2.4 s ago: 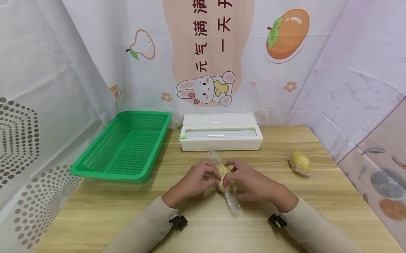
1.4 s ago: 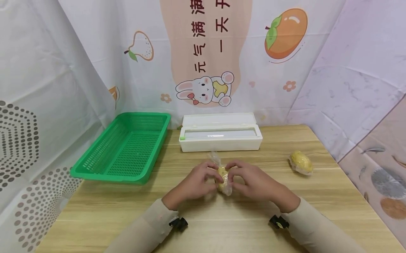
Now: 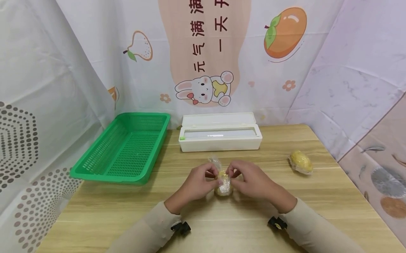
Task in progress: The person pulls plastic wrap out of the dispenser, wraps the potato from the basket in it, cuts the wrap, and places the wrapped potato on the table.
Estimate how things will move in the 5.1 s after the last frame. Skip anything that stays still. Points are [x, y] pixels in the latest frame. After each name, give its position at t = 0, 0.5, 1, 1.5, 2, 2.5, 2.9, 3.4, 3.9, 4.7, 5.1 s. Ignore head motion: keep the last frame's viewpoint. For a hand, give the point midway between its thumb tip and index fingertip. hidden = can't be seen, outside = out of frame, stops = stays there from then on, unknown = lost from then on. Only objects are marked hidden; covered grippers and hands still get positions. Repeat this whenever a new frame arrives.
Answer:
left hand: [218, 180] [221, 183] [222, 183] [218, 182] [220, 185] [214, 177] [212, 180] [216, 184] [221, 191] [221, 179] [222, 180]

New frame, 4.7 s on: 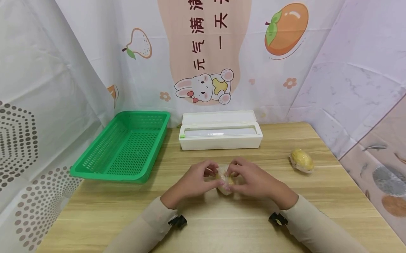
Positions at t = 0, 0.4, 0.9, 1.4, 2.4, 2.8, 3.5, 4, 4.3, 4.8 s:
left hand: [221, 178] [222, 179] [221, 178] [221, 180] [219, 186] [221, 181] [219, 170] [218, 175] [217, 177] [220, 182]
right hand: [225, 186] [224, 184] [224, 181] [226, 181] [228, 184] [226, 182] [227, 174] [226, 174] [224, 178] [226, 178]

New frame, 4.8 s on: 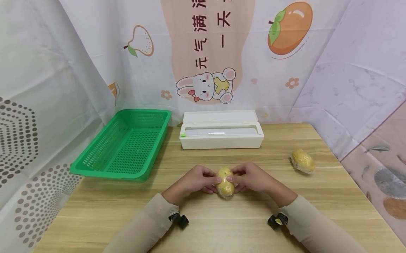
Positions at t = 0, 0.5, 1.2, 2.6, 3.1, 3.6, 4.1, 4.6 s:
yellow potato in plastic wrap: [225, 182] [225, 182] [225, 183] [239, 176] [251, 170] [261, 167] [272, 163] [280, 161]
left hand: [220, 181] [219, 181] [220, 181] [236, 175] [248, 171] [260, 168] [271, 165] [279, 164]
right hand: [227, 178] [226, 177] [251, 159] [304, 154] stops

